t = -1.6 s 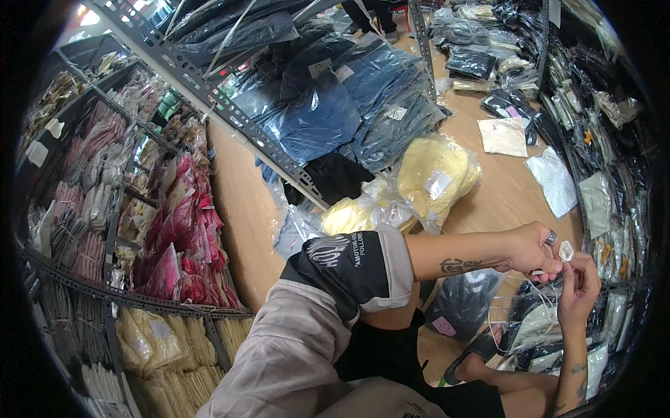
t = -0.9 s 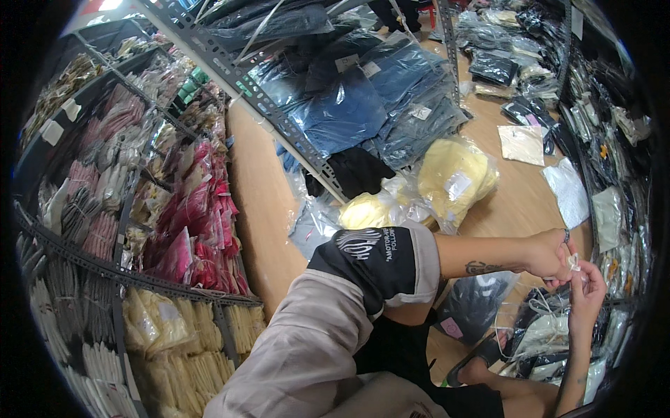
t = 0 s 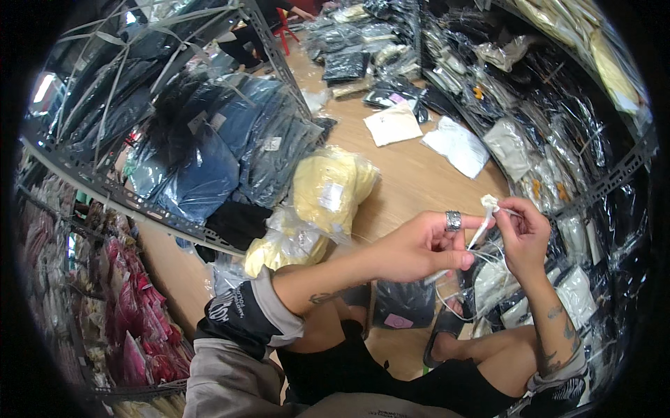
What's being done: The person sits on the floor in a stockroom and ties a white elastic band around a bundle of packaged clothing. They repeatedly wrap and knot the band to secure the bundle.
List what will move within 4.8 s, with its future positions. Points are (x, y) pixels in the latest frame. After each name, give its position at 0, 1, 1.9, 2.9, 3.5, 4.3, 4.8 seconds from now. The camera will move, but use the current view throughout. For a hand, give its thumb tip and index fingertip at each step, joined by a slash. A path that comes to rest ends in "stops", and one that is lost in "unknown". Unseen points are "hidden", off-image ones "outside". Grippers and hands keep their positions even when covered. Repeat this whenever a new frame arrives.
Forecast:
white knotted tying band: (486, 214) (456, 234) (480, 233) (446, 211) (460, 224) (463, 223) (466, 224)
left hand: (470, 263)/(488, 223) (457, 216)/(448, 231) (464, 262)/(479, 250) (441, 213)/(449, 202) (454, 225)/(454, 228) (453, 223)/(459, 238) (455, 233)/(464, 239)
right hand: (499, 212)/(500, 205) (467, 256)/(458, 246) (492, 209)/(493, 199) (436, 376)/(438, 345) (469, 216)/(470, 219) (475, 212)/(476, 207) (479, 208)/(480, 205)

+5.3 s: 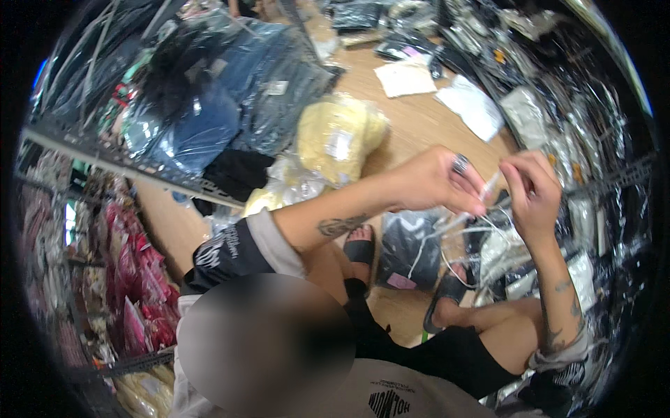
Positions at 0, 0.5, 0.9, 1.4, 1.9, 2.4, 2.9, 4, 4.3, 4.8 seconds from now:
white knotted tying band: (488, 189) (501, 198) (505, 204) (503, 189) (507, 202) (496, 178) (500, 151) (494, 194) (492, 190) (493, 181)
left hand: (478, 214)/(482, 201) (485, 223)/(492, 208) (479, 239)/(485, 225) (487, 210)/(494, 199) (488, 233)/(493, 224) (494, 188)/(490, 176) (505, 153)/(499, 142) (501, 208)/(493, 196) (498, 198)/(490, 187) (489, 187)/(484, 179)
right hand: (507, 166)/(508, 163) (527, 161)/(529, 156) (546, 154)/(543, 151) (539, 152)/(535, 152) (557, 146)/(557, 143) (507, 180)/(497, 156) (510, 150)/(502, 144) (507, 196)/(502, 180) (502, 190)/(491, 183) (506, 201)/(491, 188)

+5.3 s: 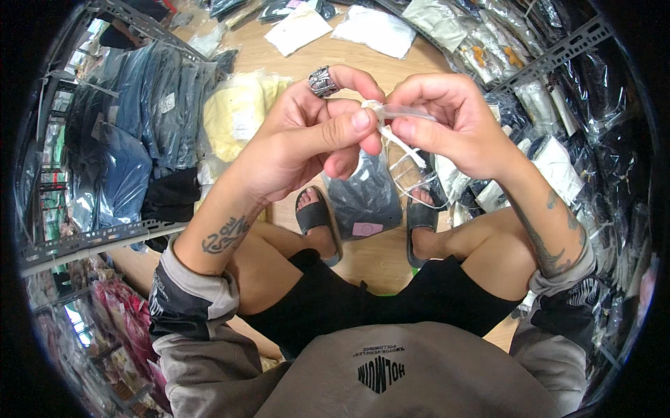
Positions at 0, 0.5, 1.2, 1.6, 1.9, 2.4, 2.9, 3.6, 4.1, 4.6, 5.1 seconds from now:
white knotted tying band: (379, 112) (383, 103) (374, 86) (375, 82) (374, 80) (380, 75) (382, 77) (392, 127) (386, 104) (398, 96) (412, 85)
left hand: (362, 112)/(378, 96) (375, 116)/(367, 108) (368, 104)/(363, 83) (358, 96)/(356, 67) (349, 92)/(347, 53) (358, 89)/(352, 76) (360, 92)/(368, 66) (363, 127)/(374, 110) (362, 111)/(373, 97) (380, 111)/(383, 95) (391, 83)/(371, 79)
right hand: (399, 130)/(381, 118) (399, 111)/(386, 102) (397, 94)/(382, 92) (404, 86)/(385, 83) (404, 90)/(380, 85) (409, 80)/(386, 79) (402, 86)/(381, 74) (383, 126)/(377, 128) (408, 94)/(393, 93) (413, 79)/(395, 62) (429, 85)/(421, 71)

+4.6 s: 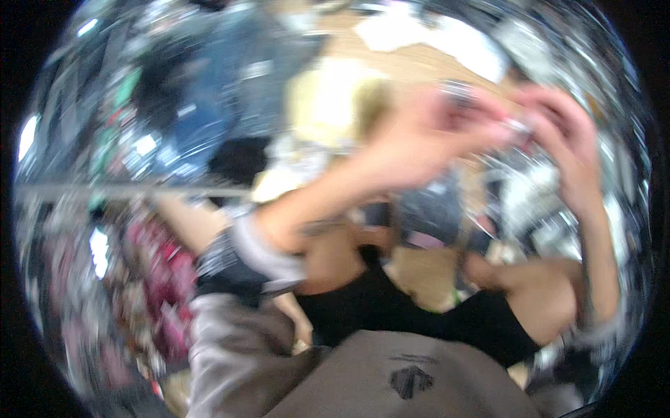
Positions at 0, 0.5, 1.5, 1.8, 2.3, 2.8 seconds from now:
white knotted tying band: (517, 129) (521, 121) (514, 84) (523, 89) (517, 88) (499, 84)
left hand: (503, 137)/(504, 123) (511, 115)/(494, 105) (513, 98)/(504, 97) (523, 103)/(510, 93) (525, 92)/(511, 77) (501, 86)/(491, 76)
right hand: (533, 118)/(517, 97) (531, 125)/(526, 109) (529, 95)/(519, 85) (541, 96)/(527, 84) (528, 82)/(516, 82) (501, 93)/(497, 87)

